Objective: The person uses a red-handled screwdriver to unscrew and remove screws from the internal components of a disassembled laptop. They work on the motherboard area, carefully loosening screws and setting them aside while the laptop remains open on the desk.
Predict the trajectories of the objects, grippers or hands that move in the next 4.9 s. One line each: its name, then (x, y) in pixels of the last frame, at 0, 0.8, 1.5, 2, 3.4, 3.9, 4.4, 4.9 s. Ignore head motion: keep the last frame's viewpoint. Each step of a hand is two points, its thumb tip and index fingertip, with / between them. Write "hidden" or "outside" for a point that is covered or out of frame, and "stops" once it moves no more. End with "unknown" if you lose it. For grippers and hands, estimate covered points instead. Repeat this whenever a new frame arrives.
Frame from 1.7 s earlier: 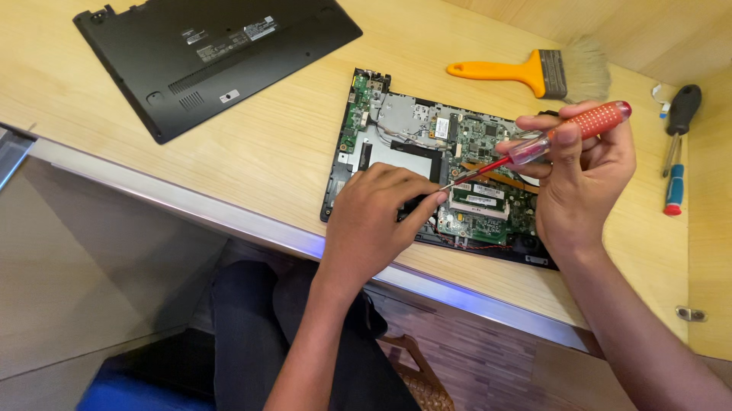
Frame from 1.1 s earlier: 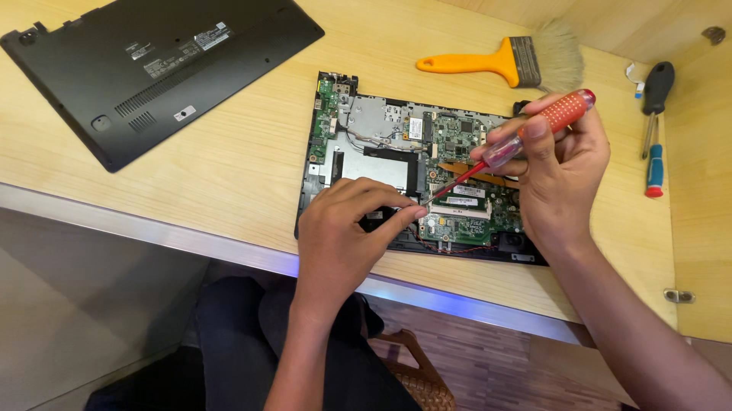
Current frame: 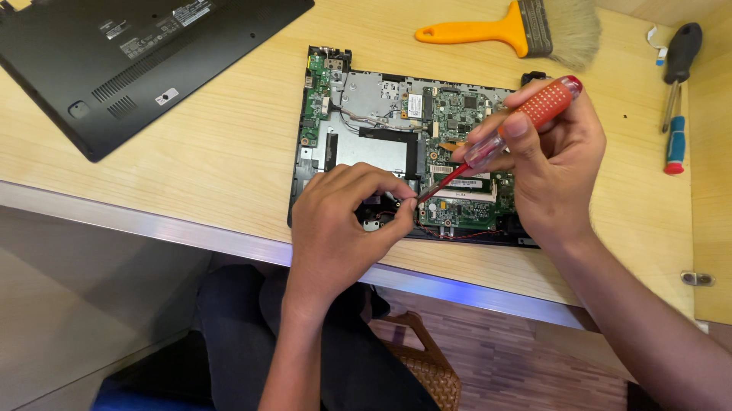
red-handled screwdriver: (510, 130) (509, 136) (502, 131) (496, 140) (499, 136) (498, 137) (499, 137) (512, 130)
right hand: (510, 115)/(513, 103) (500, 125)/(505, 112) (506, 114)/(510, 103) (489, 128)/(495, 118) (498, 116)/(499, 111) (497, 118)/(500, 109) (494, 117)/(496, 110) (516, 102)/(516, 102)

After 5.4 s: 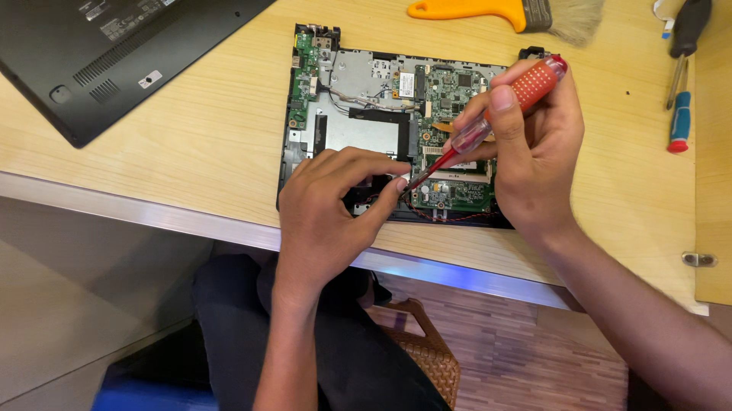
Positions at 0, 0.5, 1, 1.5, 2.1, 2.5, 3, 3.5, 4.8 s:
red-handled screwdriver: (495, 113) (497, 114) (493, 117) (510, 105) (501, 114) stops
left hand: (402, 177)/(408, 170) (401, 185)/(408, 186) (406, 192)/(400, 195) (395, 191)/(392, 195) (407, 188)/(401, 191) (409, 190)/(401, 192) (408, 188)/(402, 191) (416, 195)/(412, 190) (417, 191)/(411, 192)
right hand: (497, 89)/(498, 84) (500, 88)/(498, 86) (491, 91)/(490, 89) (520, 77)/(514, 75) (503, 88)/(499, 85) (505, 87)/(500, 85) (501, 88)/(497, 86) (502, 89)/(497, 86) (492, 97)/(495, 88)

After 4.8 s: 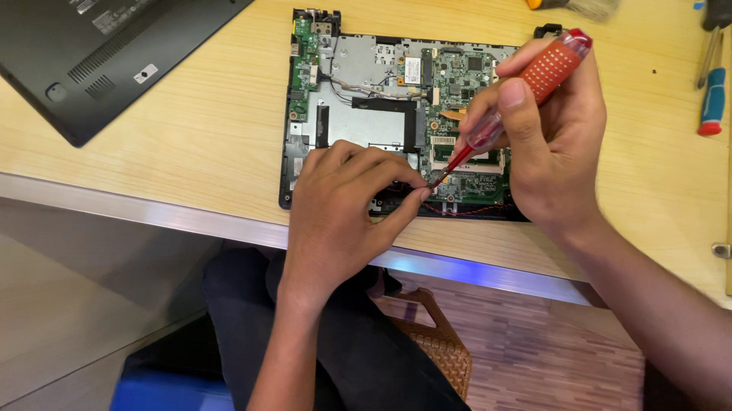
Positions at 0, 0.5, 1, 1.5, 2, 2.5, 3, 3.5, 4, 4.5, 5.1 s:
red-handled screwdriver: (515, 103) (516, 102) (588, 90) (521, 105) (580, 74) (510, 126) (503, 124) (501, 124) (504, 125) (491, 124) (475, 134)
left hand: (425, 185)/(419, 186) (426, 188)/(424, 185) (418, 180)/(419, 182) (429, 186)/(427, 181) (420, 179)/(420, 177) (419, 180)/(420, 177) (428, 188)/(423, 188) (428, 196)/(426, 195) (414, 197)/(412, 201) (405, 203)/(406, 200) (400, 205)/(398, 201)
right hand: (507, 81)/(510, 71) (505, 83)/(505, 70) (623, 58)/(606, 47) (515, 88)/(516, 74) (597, 34)/(580, 34) (495, 104)/(495, 99) (483, 106)/(490, 96) (481, 110)/(491, 96) (489, 104)/(498, 95) (468, 96)/(484, 95) (444, 120)/(467, 107)

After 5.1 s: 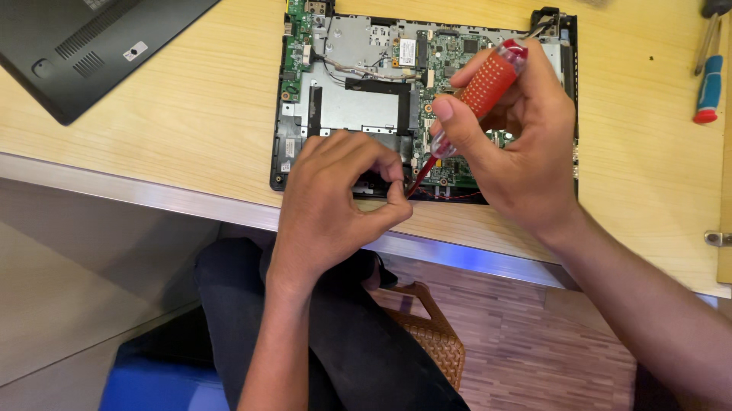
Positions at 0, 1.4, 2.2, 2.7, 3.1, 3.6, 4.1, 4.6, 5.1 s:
red-handled screwdriver: (468, 113) (490, 89) (489, 83) (488, 87) (488, 87) (490, 83) (488, 88) (483, 93) (482, 94)
left hand: (393, 187)/(390, 182) (395, 153)/(394, 156) (361, 144)/(361, 142) (389, 152)/(391, 155) (391, 153)/(393, 155) (382, 148)/(382, 150) (372, 147)/(374, 148) (394, 153)/(390, 155) (391, 155)/(391, 158)
right hand: (437, 97)/(461, 84) (478, 67)/(491, 53) (478, 70)/(487, 60) (477, 75)/(484, 64) (476, 74)/(482, 64) (484, 67)/(489, 60) (475, 75)/(485, 64) (470, 81)/(485, 69) (471, 82)/(481, 71)

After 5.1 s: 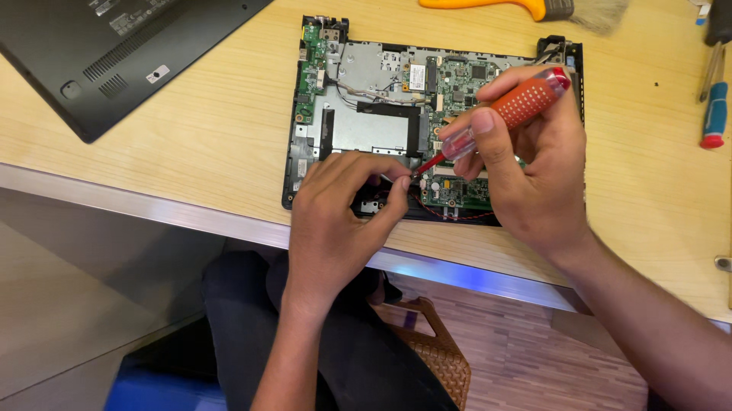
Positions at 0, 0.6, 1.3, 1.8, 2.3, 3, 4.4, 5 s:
red-handled screwdriver: (491, 122) (493, 121) (494, 124) (496, 127) (479, 134) (477, 136) (485, 134) (485, 136)
left hand: (402, 178)/(401, 180) (399, 179)/(398, 181) (396, 177)/(396, 179) (391, 174)/(392, 179) (384, 172)/(386, 174) (385, 173)/(386, 179) (386, 172)/(388, 179) (392, 173)/(390, 177)
right hand: (480, 111)/(490, 99) (486, 107)/(492, 96) (484, 115)/(496, 99) (481, 121)/(507, 105) (457, 133)/(485, 111) (459, 132)/(485, 113) (470, 122)/(497, 110) (468, 125)/(496, 110)

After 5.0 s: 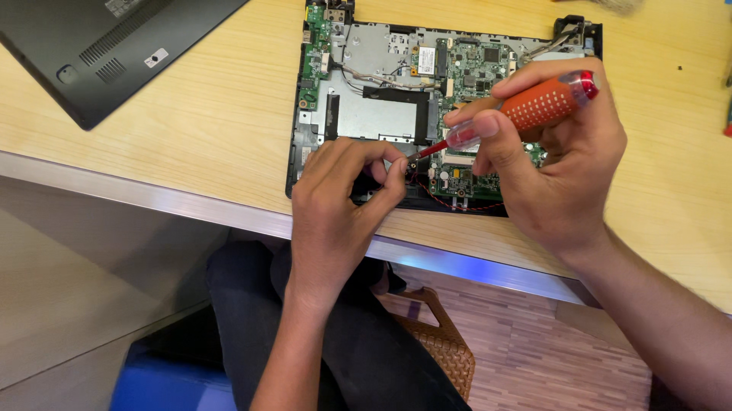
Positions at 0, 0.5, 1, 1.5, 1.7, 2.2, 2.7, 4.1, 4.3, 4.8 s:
red-handled screwdriver: (500, 121) (504, 111) (497, 106) (497, 102) (498, 107) (494, 115) (489, 116) (482, 119) (483, 119) (496, 112)
left hand: (399, 161)/(398, 166) (388, 159)/(388, 165) (369, 149)/(368, 151) (375, 154)/(376, 156) (379, 153)/(378, 155) (379, 152)/(380, 157) (382, 153)/(381, 155) (388, 155)/(386, 160) (387, 157)/(385, 161) (377, 154)/(390, 149)
right hand: (482, 109)/(512, 94) (496, 99)/(515, 88) (504, 97)/(523, 83) (504, 90)/(519, 79) (497, 100)/(521, 87) (486, 111)/(516, 91) (481, 114)/(510, 94) (473, 115)/(500, 96) (475, 116)/(499, 95) (490, 104)/(512, 90)

